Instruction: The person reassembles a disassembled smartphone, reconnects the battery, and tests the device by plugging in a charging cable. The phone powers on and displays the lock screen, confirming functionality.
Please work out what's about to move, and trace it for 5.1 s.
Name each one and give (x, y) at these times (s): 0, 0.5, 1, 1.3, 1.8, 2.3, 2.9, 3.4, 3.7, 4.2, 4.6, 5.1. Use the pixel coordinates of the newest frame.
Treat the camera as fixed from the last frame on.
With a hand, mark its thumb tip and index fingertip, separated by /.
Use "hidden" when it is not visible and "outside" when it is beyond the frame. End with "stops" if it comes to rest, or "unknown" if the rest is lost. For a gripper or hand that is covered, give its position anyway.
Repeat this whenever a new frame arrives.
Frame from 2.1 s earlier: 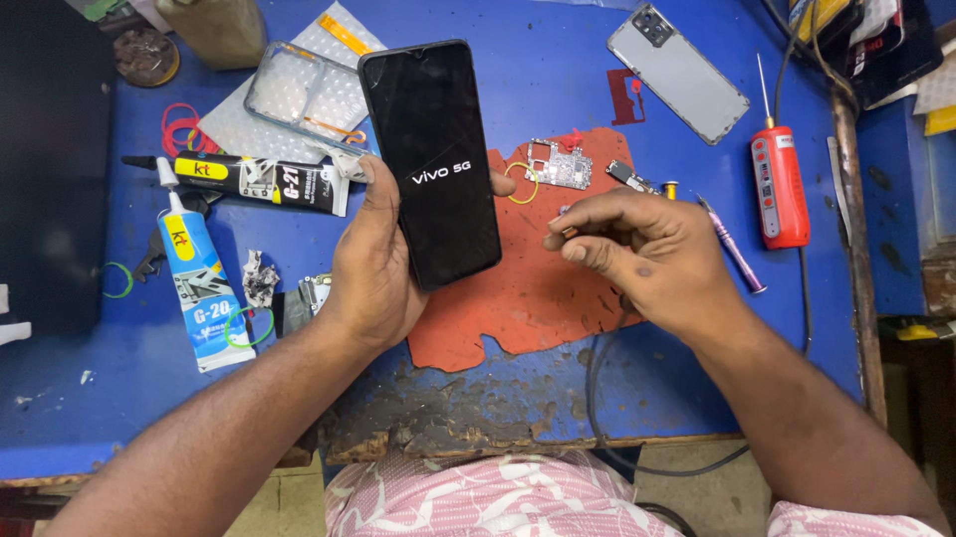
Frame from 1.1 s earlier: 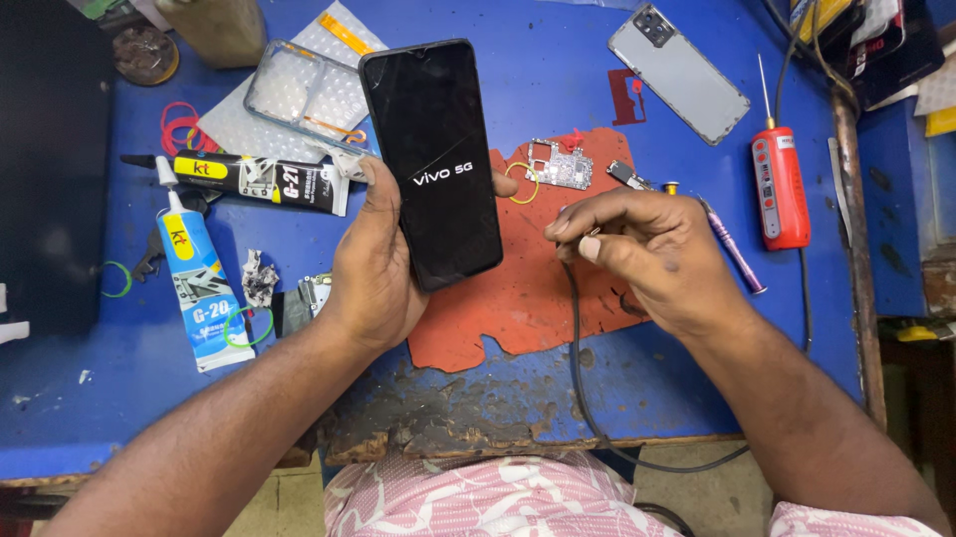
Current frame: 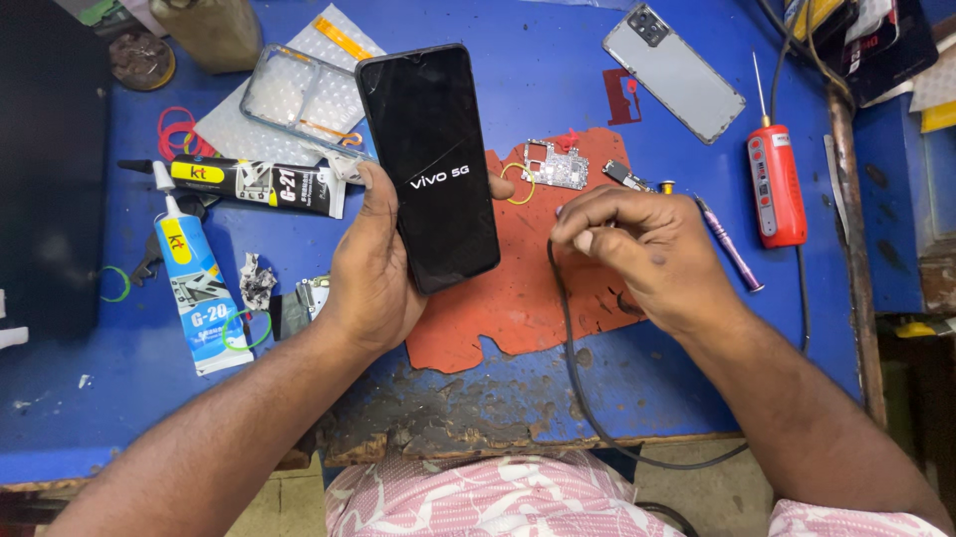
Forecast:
right hand: (581, 238)/(565, 234) (580, 228)/(555, 219) (600, 227)/(564, 223) (575, 230)/(557, 205) (581, 249)/(574, 227) (594, 250)/(594, 237) (601, 246)/(593, 241) (598, 247)/(606, 234) (594, 243)/(597, 233) (597, 242)/(596, 229) (593, 240)/(587, 228) (595, 217)/(571, 205)

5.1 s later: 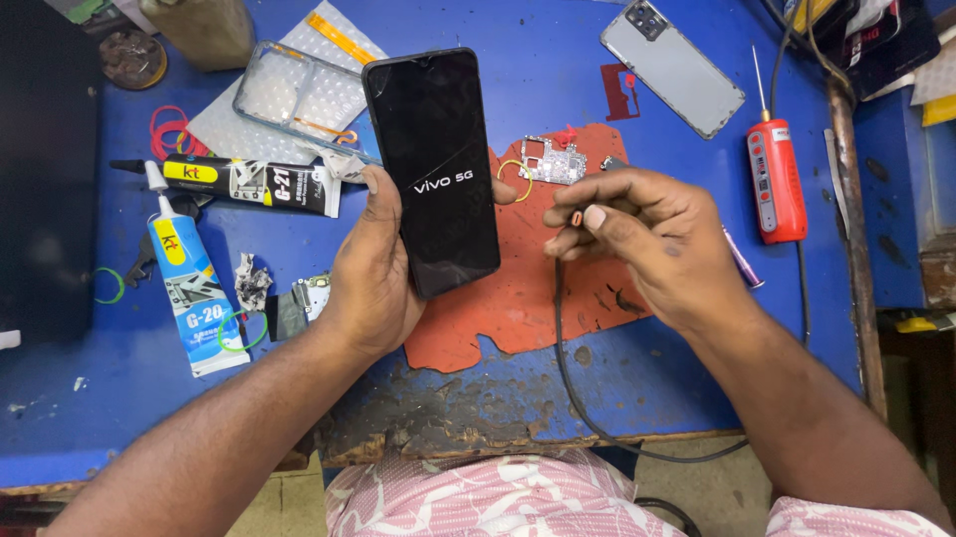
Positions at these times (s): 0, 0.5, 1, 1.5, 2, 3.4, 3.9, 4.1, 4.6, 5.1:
black charging cable: (565, 376) (564, 373) (565, 367) (567, 362) (567, 361) (559, 354) stops
right hand: (594, 213)/(570, 202) (582, 219)/(564, 192) (597, 198)/(566, 168) (606, 186)/(586, 163) (604, 189)/(583, 164) (584, 200)/(572, 167) stops

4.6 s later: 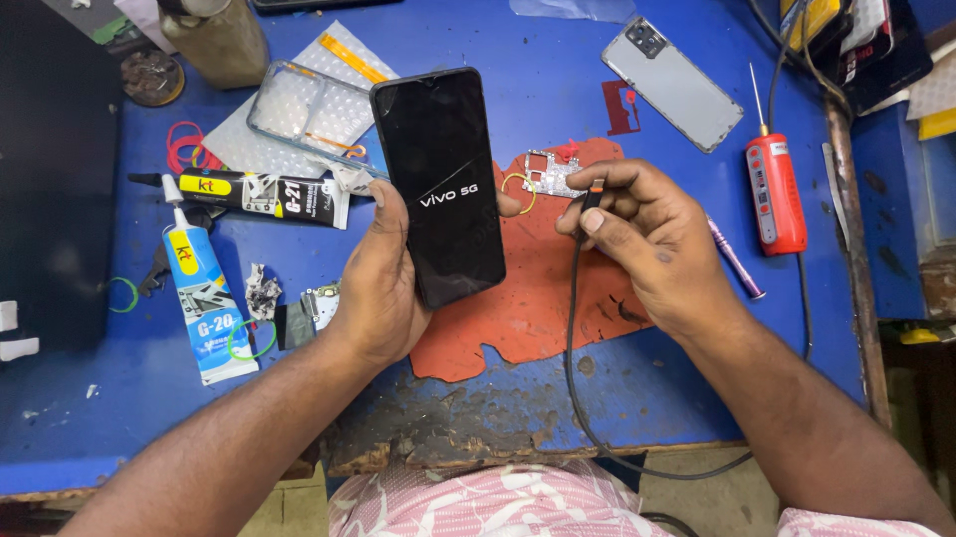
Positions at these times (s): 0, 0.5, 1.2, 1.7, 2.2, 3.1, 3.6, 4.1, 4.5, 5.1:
left hand: (377, 183)/(480, 179) (377, 184)/(481, 181) (379, 185)/(478, 177) (377, 184)/(477, 180) (379, 187)/(481, 183) (383, 185)/(484, 183) (379, 184)/(483, 187) (379, 185)/(487, 192) (377, 186)/(487, 187) (378, 189)/(495, 193)

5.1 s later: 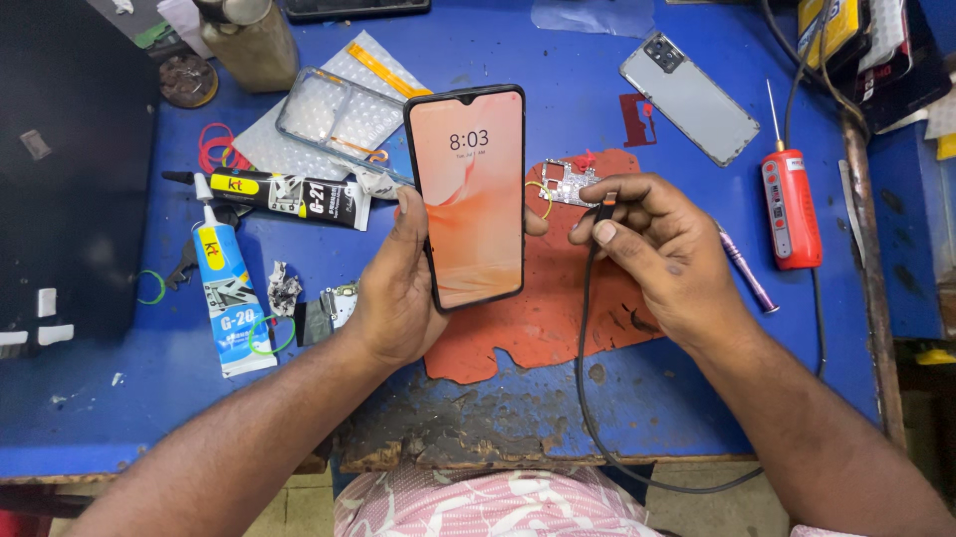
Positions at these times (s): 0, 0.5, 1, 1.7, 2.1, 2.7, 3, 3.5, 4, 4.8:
black Vivo smartphone: (469, 198) (444, 178) (434, 166) (435, 161) (437, 163) (454, 170) stops
black charging cable: (580, 376) (575, 380) (552, 433) stops
left hand: (399, 187)/(513, 195) (371, 170)/(495, 173) (357, 155)/(463, 148) (375, 171)/(478, 163) (374, 175)/(488, 175) (375, 179)/(506, 169) stops
right hand: (601, 228)/(591, 196) (597, 233)/(588, 210) (519, 299)/(513, 305) (518, 295)/(513, 301) (512, 298)/(510, 304) (510, 304)/(506, 300) stops

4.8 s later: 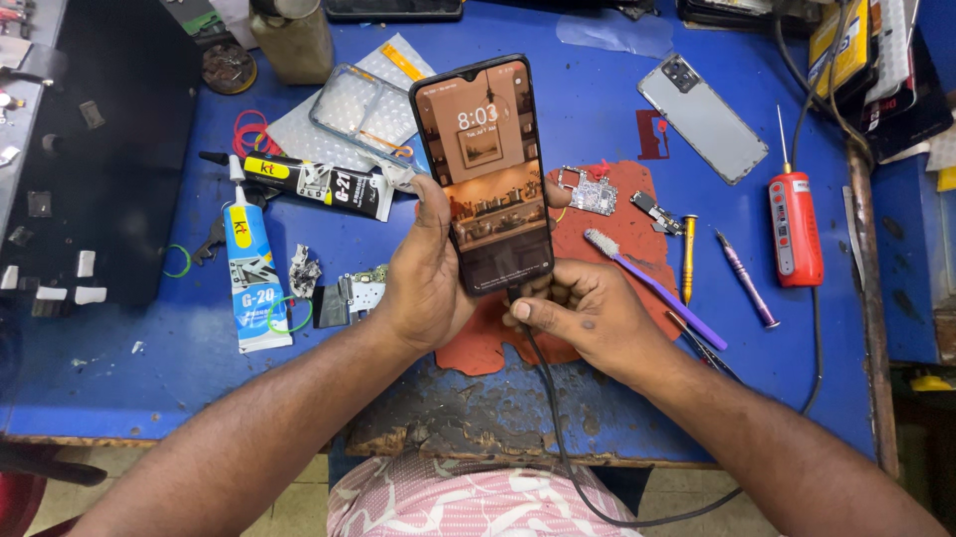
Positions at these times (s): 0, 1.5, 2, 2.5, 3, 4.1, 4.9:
black Vivo smartphone: (484, 176) (538, 251) (571, 249) (565, 255) (560, 254) (549, 227) (548, 222)
black charging cable: (559, 433) (610, 423) (632, 414) (631, 412) (648, 418) (616, 422) (615, 422)
left hand: (413, 177)/(528, 170) (510, 274)/(522, 178) (514, 284)/(505, 231) (514, 272)/(506, 230) (523, 265)/(506, 229) (501, 231)/(490, 214) (507, 228)/(491, 213)
right hand: (521, 309)/(516, 303) (615, 267)/(618, 244) (618, 258)/(647, 255) (609, 272)/(640, 258) (635, 255)/(680, 231) (605, 271)/(604, 246) (589, 266)/(599, 251)

